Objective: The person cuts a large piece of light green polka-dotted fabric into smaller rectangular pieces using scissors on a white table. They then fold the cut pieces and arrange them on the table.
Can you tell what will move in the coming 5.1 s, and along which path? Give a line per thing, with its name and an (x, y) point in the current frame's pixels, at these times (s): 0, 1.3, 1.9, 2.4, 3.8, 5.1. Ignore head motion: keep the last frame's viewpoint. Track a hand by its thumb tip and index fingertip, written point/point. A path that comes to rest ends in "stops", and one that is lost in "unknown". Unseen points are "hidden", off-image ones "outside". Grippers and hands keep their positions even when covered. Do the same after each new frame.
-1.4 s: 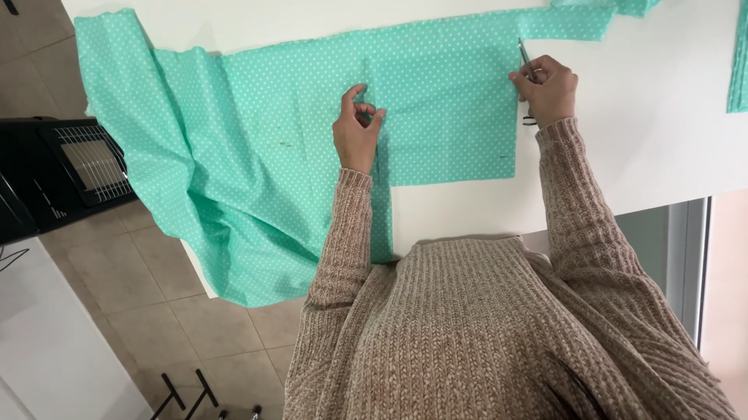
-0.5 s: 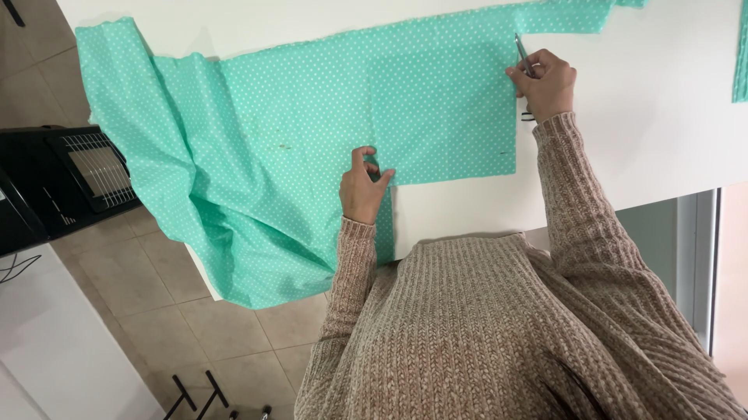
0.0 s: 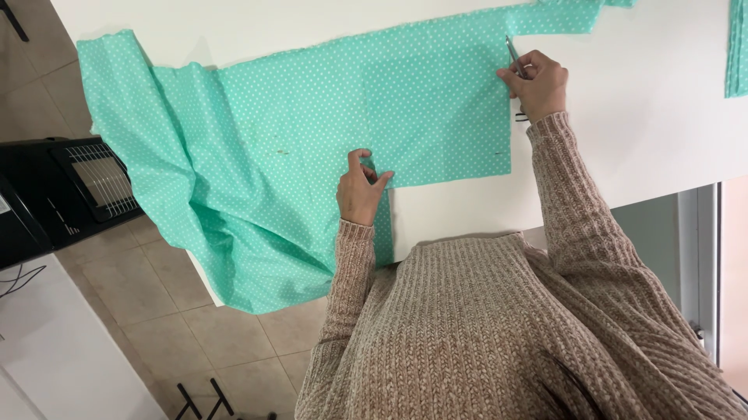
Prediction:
metal scissors: (518, 62) (510, 112) (512, 111) (512, 95) (406, 215) (399, 186)
square green polka-dot fabric piece: (437, 118) (424, 105) stops
left hand: (390, 176)/(367, 155) (454, 124)/(466, 99) (373, 79)/(361, 47) (335, 108)/(315, 82) (351, 220)/(332, 209) (351, 212)/(334, 204)
right hand: (501, 74)/(512, 73) (498, 112)/(485, 113) (504, 108)/(491, 114) (503, 88)/(492, 99) (415, 241)/(399, 211) (411, 210)/(413, 200)

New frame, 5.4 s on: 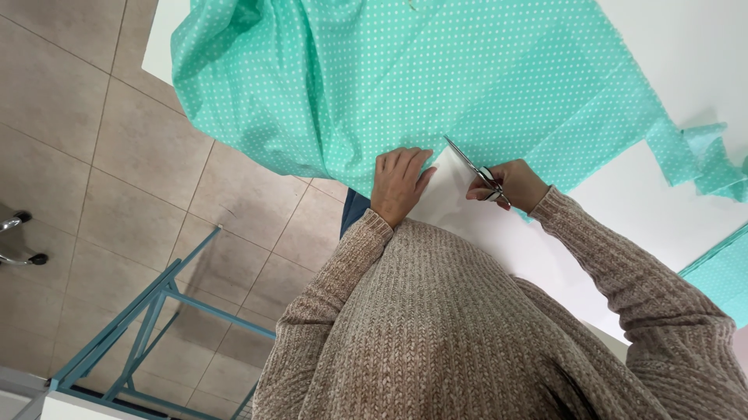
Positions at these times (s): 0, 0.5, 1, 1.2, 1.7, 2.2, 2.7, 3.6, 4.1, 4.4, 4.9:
metal scissors: (479, 171) (477, 168) (472, 173) (475, 184) (501, 191) (505, 195) (506, 195) (524, 185) (536, 176) stops
large green polka-dot fabric: (351, 76) (351, 76) (352, 64) (384, 41) (430, 16) (456, 17) stops
left hand: (437, 165)/(432, 146) (437, 164)/(432, 145) (440, 145)/(432, 143) (462, 154)/(455, 148) (503, 172)/(505, 161) (523, 160)/(552, 134) stops
right hand: (470, 202)/(476, 195) (467, 196)/(475, 189) (461, 194)/(467, 192) (457, 195)/(458, 198) (482, 188)/(475, 203) (487, 191)/(481, 203) (488, 191)/(482, 202) (508, 178)/(499, 195) (520, 168)/(510, 191) stops

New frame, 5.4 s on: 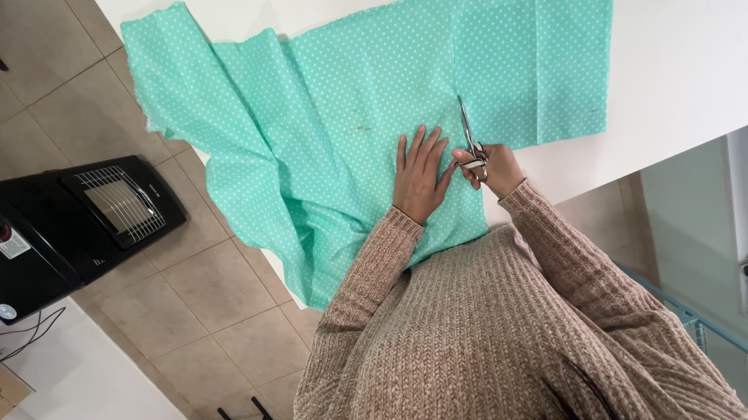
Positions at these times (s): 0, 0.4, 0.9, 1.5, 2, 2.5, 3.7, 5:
metal scissors: (471, 144) (470, 138) (471, 133) (471, 118) (471, 110) (471, 102) (474, 83) (475, 73)
left hand: (455, 163)/(446, 137) (454, 164)/(445, 142) (454, 164)/(445, 142) (453, 166)/(445, 146) (453, 166)/(444, 150) stops
right hand: (452, 155)/(466, 171) (451, 148)/(466, 166) (452, 139)/(465, 155) (449, 123)/(461, 144) (452, 110)/(459, 133) (453, 104)/(460, 128) (454, 87)/(461, 110) (457, 72)/(462, 101)

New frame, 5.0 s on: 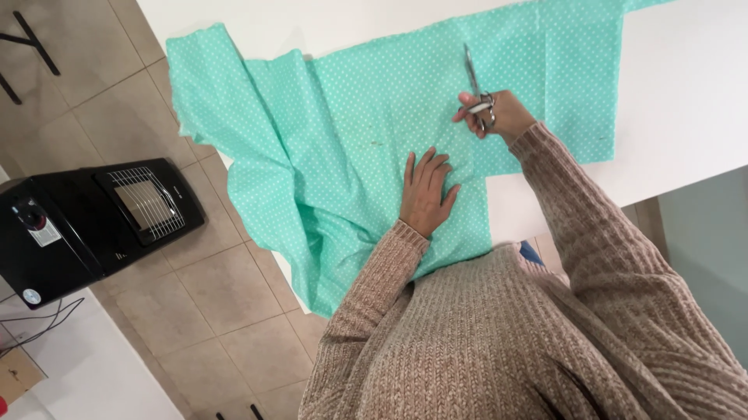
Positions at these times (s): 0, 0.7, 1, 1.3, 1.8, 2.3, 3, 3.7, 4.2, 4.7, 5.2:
metal scissors: (477, 93) (527, 109) (507, 106) (500, 90) (496, 87) (488, 83) (473, 86) (465, 89) (455, 90) (443, 90) (430, 91)
left hand: (460, 183)/(450, 166) (405, 165)/(383, 131) (412, 146)/(386, 118) (412, 144)/(388, 117) (407, 143)/(375, 125) (407, 142)/(375, 122) (409, 143)/(379, 124) stops
right hand: (460, 92)/(465, 119) (524, 140)/(522, 122) (510, 131)/(512, 120) (509, 120)/(514, 108) (515, 112)/(509, 98) (504, 111)/(504, 98) (487, 113)/(489, 101) (481, 118)/(482, 108) (469, 119)/(473, 109) (457, 117)/(466, 105) (443, 116)/(448, 108)

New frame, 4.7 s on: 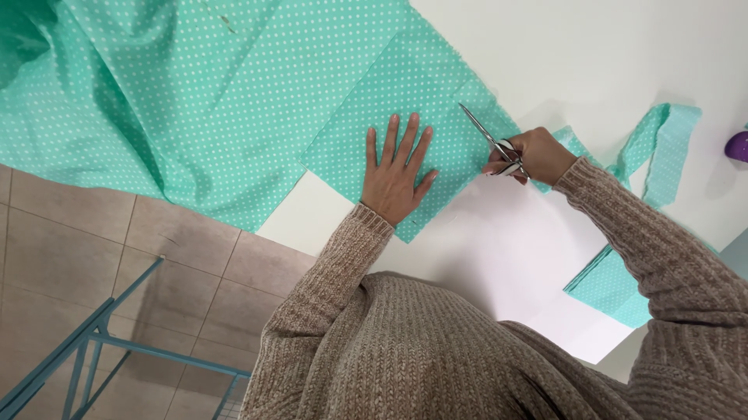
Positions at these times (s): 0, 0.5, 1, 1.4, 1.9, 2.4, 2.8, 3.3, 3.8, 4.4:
metal scissors: (494, 144) (488, 136) (482, 124) (479, 119) (470, 112) (460, 102) (457, 97) (453, 90) (449, 83) (445, 75)
right hand: (487, 176)/(498, 172) (481, 168)/(487, 162) (476, 160)/(483, 153) (473, 155)/(481, 149) (468, 147)/(475, 140) (459, 137)/(466, 131) (454, 135)/(460, 128) (447, 126)/(456, 120) (449, 112)/(448, 116) (454, 98)/(452, 106)

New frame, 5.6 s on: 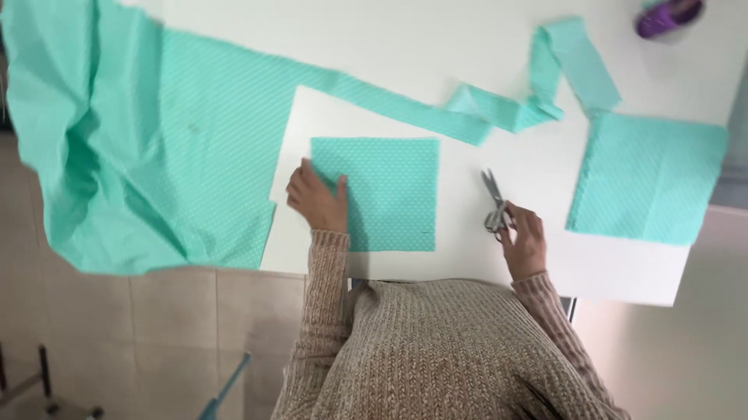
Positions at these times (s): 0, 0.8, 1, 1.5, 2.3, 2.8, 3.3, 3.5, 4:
metal scissors: (498, 207) (394, 177) stops
square green polka-dot fabric piece: (375, 194) (557, 244) (528, 255) (562, 164) (556, 161) hidden hidden hidden hidden
stack of green polka-dot fabric pieces: (646, 178) (646, 178) (646, 178) (646, 178) (646, 178) (596, 163) (569, 171) (538, 172) (601, 190)
left hand: (349, 174)/(304, 156) (546, 271)/(586, 254) (566, 239)/(604, 232) (515, 140)/(529, 91) (491, 166)/(481, 127) (530, 149)/(527, 130) (576, 170)/(592, 136) (539, 174)/(550, 148) (554, 194)/(609, 174)
right hand: (501, 226)/(508, 202) (530, 240)/(523, 202) (541, 256)/(512, 228) (604, 155)/(613, 146) (599, 188)/(636, 169) (532, 150)/(559, 123) (557, 168)/(550, 147) (569, 178)/(548, 159) (547, 193)/(603, 132)

